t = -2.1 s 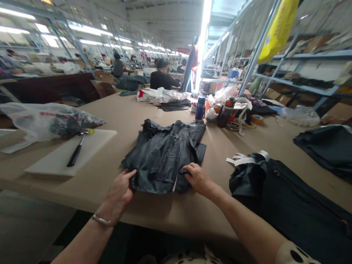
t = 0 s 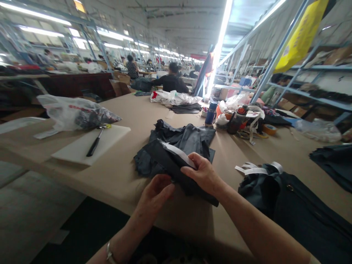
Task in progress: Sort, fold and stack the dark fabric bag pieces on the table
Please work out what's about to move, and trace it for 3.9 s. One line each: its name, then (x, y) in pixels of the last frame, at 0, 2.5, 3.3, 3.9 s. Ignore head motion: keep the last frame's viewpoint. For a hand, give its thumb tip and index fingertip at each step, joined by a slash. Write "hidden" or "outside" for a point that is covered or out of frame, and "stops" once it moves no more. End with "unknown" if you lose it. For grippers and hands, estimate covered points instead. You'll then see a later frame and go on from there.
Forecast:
dark fabric bag piece with zipper: (176, 167) (311, 221) stops
dark fabric bag piece with zipper: hidden (181, 158) (193, 161) (192, 167)
left hand: (174, 184)/(172, 179) (171, 172)/(170, 170) (204, 202)/(201, 202) (192, 187)/(195, 186)

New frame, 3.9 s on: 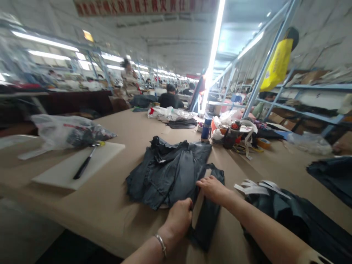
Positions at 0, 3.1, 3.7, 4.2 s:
dark fabric bag piece with zipper: (190, 187) (180, 231) (302, 224) (302, 224)
dark fabric bag piece with zipper: hidden (177, 164) (181, 180) (189, 189)
right hand: (205, 190)/(199, 188) (204, 197)/(202, 201) unknown

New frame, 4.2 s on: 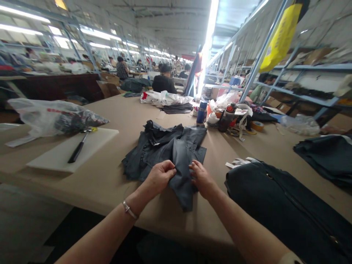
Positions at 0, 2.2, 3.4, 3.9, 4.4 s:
dark fabric bag piece with zipper: (179, 165) (177, 168) (158, 180) (154, 190) (141, 250)
left hand: (178, 171)/(175, 174) (161, 183)/(165, 190) unknown
right hand: (190, 165)/(189, 162) (219, 154)/(218, 146) (182, 192)/(175, 183) (187, 179)/(171, 184) unknown

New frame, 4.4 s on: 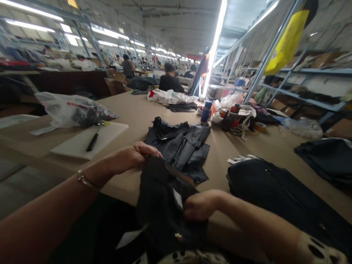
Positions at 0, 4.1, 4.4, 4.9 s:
dark fabric bag piece with zipper: (165, 205) (278, 178) (278, 178) hidden
dark fabric bag piece with zipper: (184, 150) (178, 171) (182, 199) (227, 192)
left hand: (152, 166)/(150, 171) (145, 164)/(145, 168) (162, 161)/(160, 162) (178, 167)/(180, 164)

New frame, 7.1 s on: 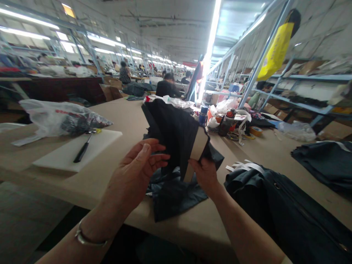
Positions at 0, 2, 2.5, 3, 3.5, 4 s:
dark fabric bag piece with zipper: (176, 139) (179, 227) (232, 225) (270, 223) (258, 193) (258, 193)
dark fabric bag piece with zipper: (176, 194) (176, 194) (176, 194) (171, 181) (167, 181) (166, 198)
left hand: (155, 147)/(161, 146) (159, 172)/(154, 175) (165, 169)/(166, 164) (160, 197)/(164, 187) (148, 197)/(150, 190) (146, 186)/(134, 175)
right hand: (192, 154)/(191, 150) (185, 185)/(187, 185) unknown

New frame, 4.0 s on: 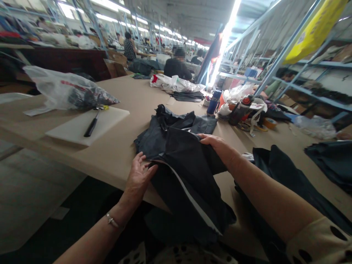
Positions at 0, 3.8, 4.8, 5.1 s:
dark fabric bag piece with zipper: (184, 180) hidden (311, 205) (311, 205)
small dark gray fabric piece: (206, 125) (206, 125) (201, 145) (198, 153)
left hand: (156, 166)/(144, 154) (177, 161)/(175, 163) (174, 157)/(172, 161) (179, 152)/(179, 160)

